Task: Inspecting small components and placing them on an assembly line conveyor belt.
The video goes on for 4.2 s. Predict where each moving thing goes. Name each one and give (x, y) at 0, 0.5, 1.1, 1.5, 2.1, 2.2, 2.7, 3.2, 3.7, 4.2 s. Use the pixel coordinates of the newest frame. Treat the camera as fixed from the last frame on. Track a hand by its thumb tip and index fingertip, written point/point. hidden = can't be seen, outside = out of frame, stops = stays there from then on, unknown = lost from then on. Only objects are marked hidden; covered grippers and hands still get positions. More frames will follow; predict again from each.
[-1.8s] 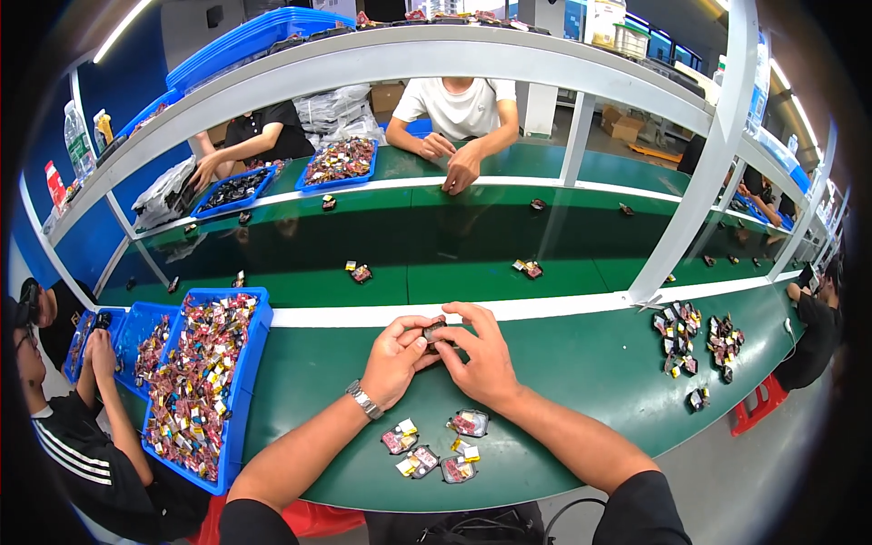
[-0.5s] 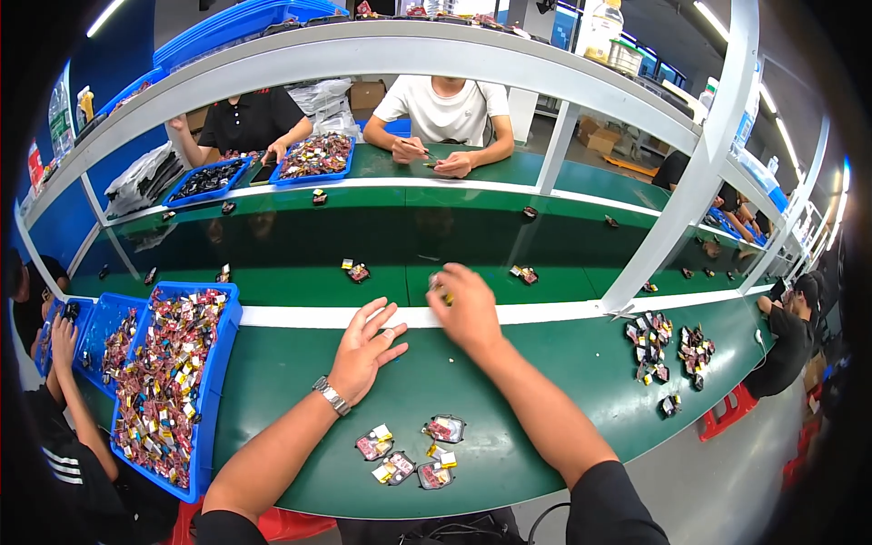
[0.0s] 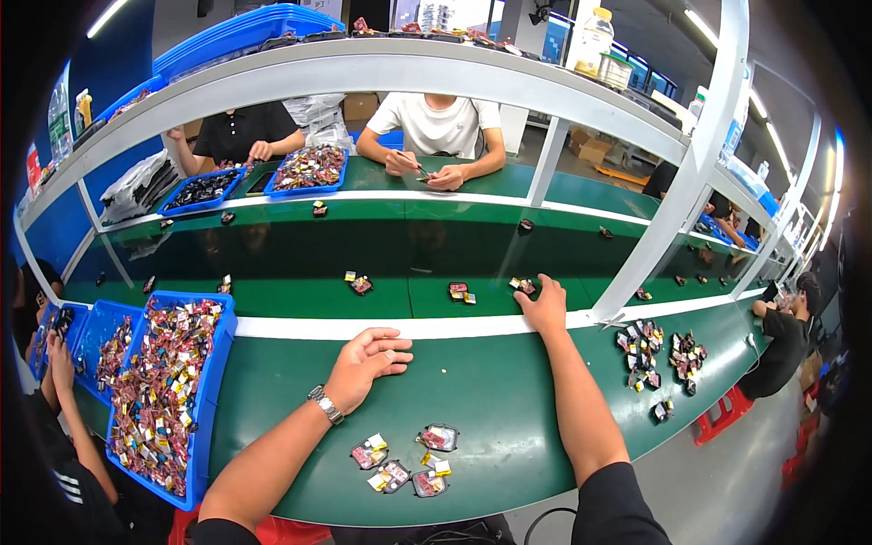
black casing with red circuit board and battery: (523, 286) (425, 367) (402, 367) (410, 366) (416, 365) (416, 368) (422, 364) (422, 362) (428, 359) (421, 357)
left hand: (390, 351)/(397, 334) (385, 342)/(404, 346) (404, 360)/(413, 346) (405, 363)/(412, 348) (408, 371)/(415, 349) (406, 370)/(413, 349) (402, 366)/(412, 349) (399, 364)/(407, 351) (397, 364)/(403, 349) (395, 361)/(399, 348)
right hand: (523, 295)/(540, 275) (444, 374)/(435, 325) (425, 370)/(419, 357) (427, 376)/(423, 368) (426, 373)/(424, 367) (425, 376)/(423, 370) (418, 375)/(415, 365) (416, 376)/(408, 364) stops

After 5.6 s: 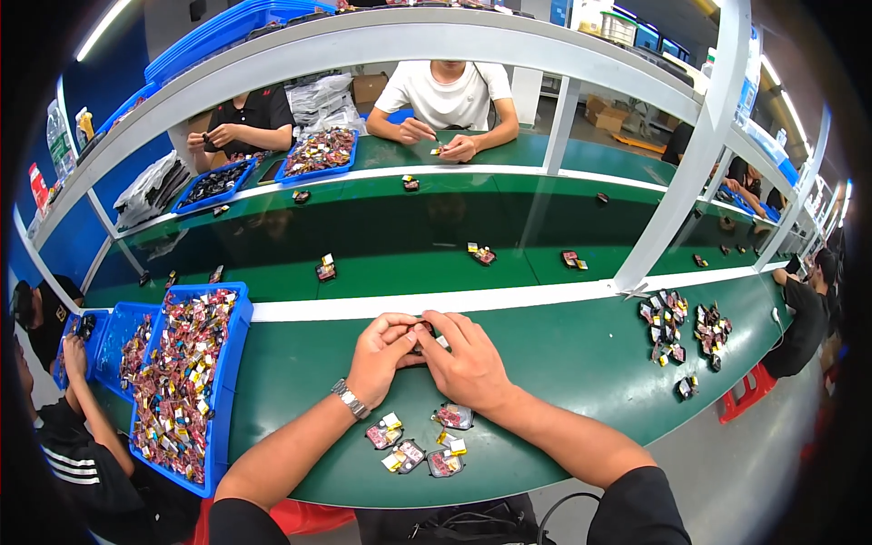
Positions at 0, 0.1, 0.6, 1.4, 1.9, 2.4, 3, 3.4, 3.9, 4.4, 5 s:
black casing with red circuit board and battery: (422, 335) (410, 341) (422, 321) (467, 270) stops
black casing with red circuit board and battery: (482, 253) (482, 253) (491, 251) (403, 312) (383, 315) (390, 320) (395, 327) (396, 326) (396, 327) (398, 324) (398, 319)
left hand: (412, 334)/(414, 323) (406, 331)/(408, 321) (408, 310)/(410, 304) (390, 293)/(409, 305) (391, 318)/(398, 297) (395, 324)/(402, 303) (394, 327)/(402, 306) (394, 330)/(402, 310) (396, 337)/(403, 312) (393, 331)/(399, 313) (388, 325)/(390, 309)
right hand: (433, 350)/(426, 334) (430, 348)/(422, 329) (483, 263)/(497, 239) (421, 321)/(400, 284) (407, 319)/(399, 304) (413, 327)/(405, 312) (413, 334)/(405, 323) (415, 339)/(409, 328) (410, 334)/(409, 331) (405, 337)/(405, 330) (401, 335)/(393, 325)

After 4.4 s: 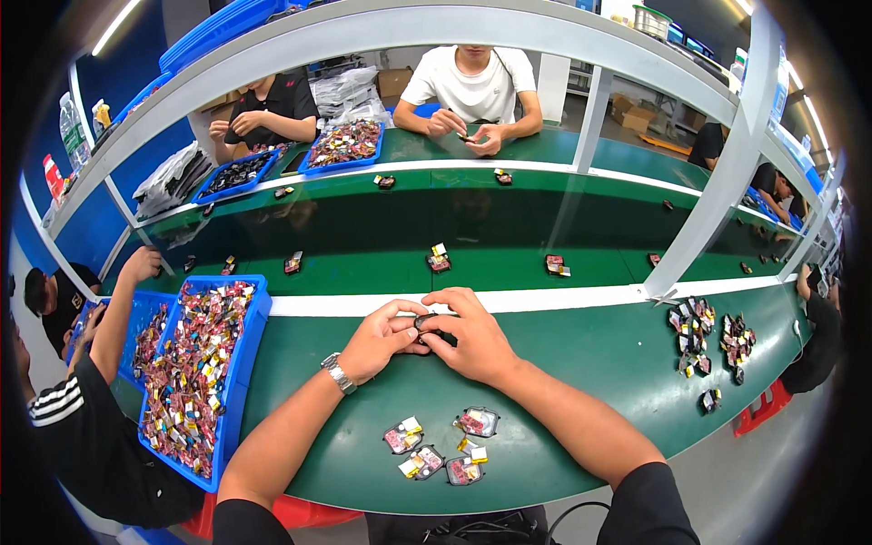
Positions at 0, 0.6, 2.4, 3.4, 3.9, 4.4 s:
black casing with red circuit board and battery: (425, 326) (425, 320) (416, 324) (535, 283) (591, 261) (591, 261)
black casing with red circuit board and battery: (437, 259) (437, 259) (437, 259) (505, 255) (436, 334) (428, 336)
left hand: (417, 330)/(424, 312) (413, 323)/(416, 307) (414, 316)/(418, 306) (416, 325)/(423, 311) (411, 310)/(429, 313) (424, 330)/(436, 308)
right hand: (430, 337)/(430, 330) (426, 335)/(418, 324) (427, 322)/(427, 310) (503, 265)/(518, 243) (455, 344)/(449, 309) (442, 338)/(443, 317)

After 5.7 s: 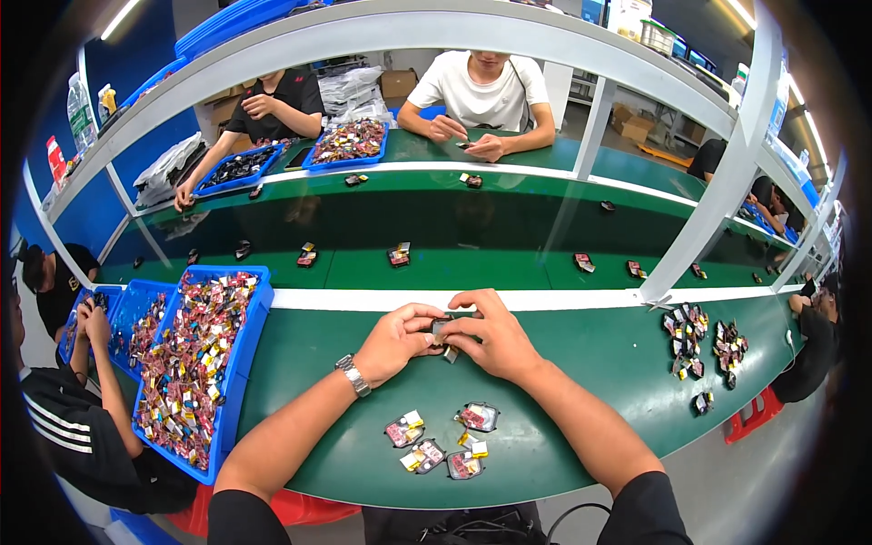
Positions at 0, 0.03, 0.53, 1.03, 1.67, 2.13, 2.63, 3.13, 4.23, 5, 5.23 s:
left hand: (432, 338)/(441, 315) (433, 338)/(441, 315) (435, 341)/(444, 321) (428, 340)/(438, 319) (424, 335)/(431, 318) (426, 333)/(431, 317) (423, 330)/(428, 316) (428, 330)/(431, 317) (427, 332)/(429, 317) (422, 327)/(428, 314) (421, 322)/(426, 308)
right hand: (453, 341)/(450, 332) (453, 339)/(450, 330) (453, 343)/(451, 338) (444, 346)/(444, 339) (439, 343)/(435, 333) (440, 345)/(433, 331) (441, 343)/(434, 330) (440, 341)/(434, 330) (440, 342)/(432, 328) stops

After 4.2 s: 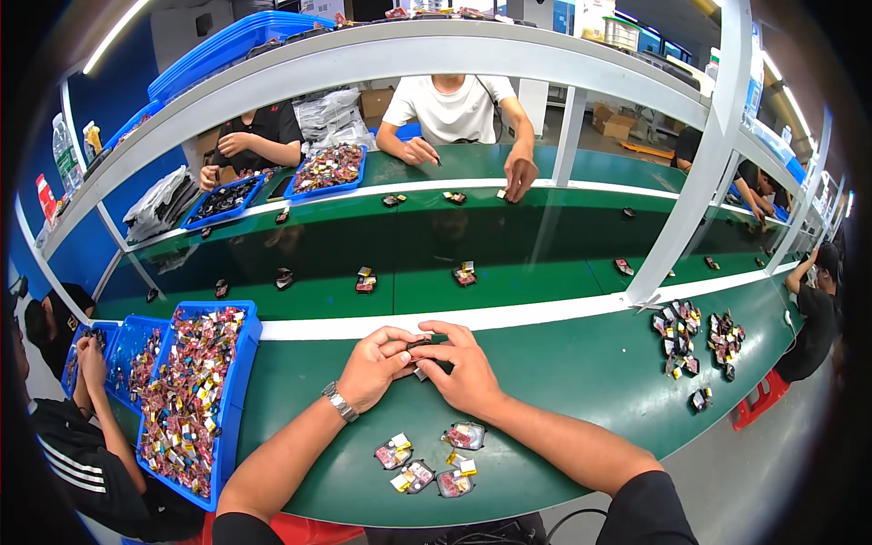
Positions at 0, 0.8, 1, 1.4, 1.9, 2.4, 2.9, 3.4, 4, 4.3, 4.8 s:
black casing with red circuit board and battery: (420, 350) (421, 345) (413, 345) (416, 356) (423, 357) (425, 363) (550, 267) (590, 269) stops
black casing with red circuit board and battery: (465, 274) (465, 274) (465, 274) (465, 274) (465, 274) (465, 274) (465, 274) (569, 273) (430, 358) (407, 366) (403, 358)
right hand: (424, 363)/(415, 350) (423, 363)/(413, 349) (417, 364)/(408, 347) (430, 349)/(427, 341) (430, 348)/(429, 336) (424, 354)/(424, 346) (558, 259)/(562, 254) (502, 276)/(515, 255) (446, 361)/(437, 335) (428, 361)/(419, 341) (436, 362)/(428, 343)

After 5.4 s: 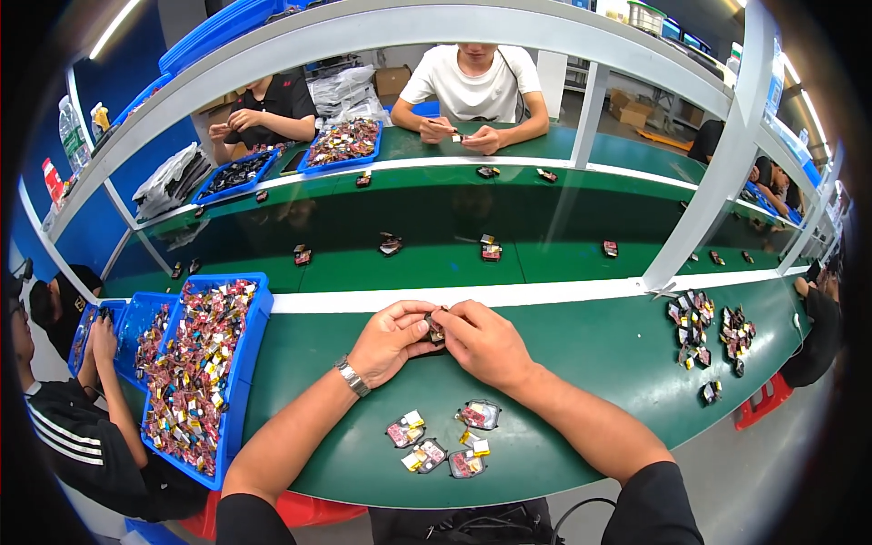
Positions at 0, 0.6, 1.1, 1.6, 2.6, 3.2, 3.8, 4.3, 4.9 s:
black casing with red circuit board and battery: (435, 330) (438, 332) (446, 341) (451, 346) (458, 329) (459, 331) (464, 329) (462, 322) (458, 319)
left hand: (425, 322)/(432, 310) (431, 328)/(439, 314) (432, 336)/(440, 329) (432, 337)/(437, 330) (425, 336)/(437, 319) (425, 335)/(435, 318) (430, 336)/(435, 317) (423, 329)/(429, 312) (423, 326)/(430, 310)
right hand: (450, 334)/(441, 318) (451, 344)/(448, 335) (450, 339)/(446, 332) (447, 344)/(444, 337) (445, 345)/(440, 333) (441, 345)/(439, 334) (441, 342)/(437, 331) stops

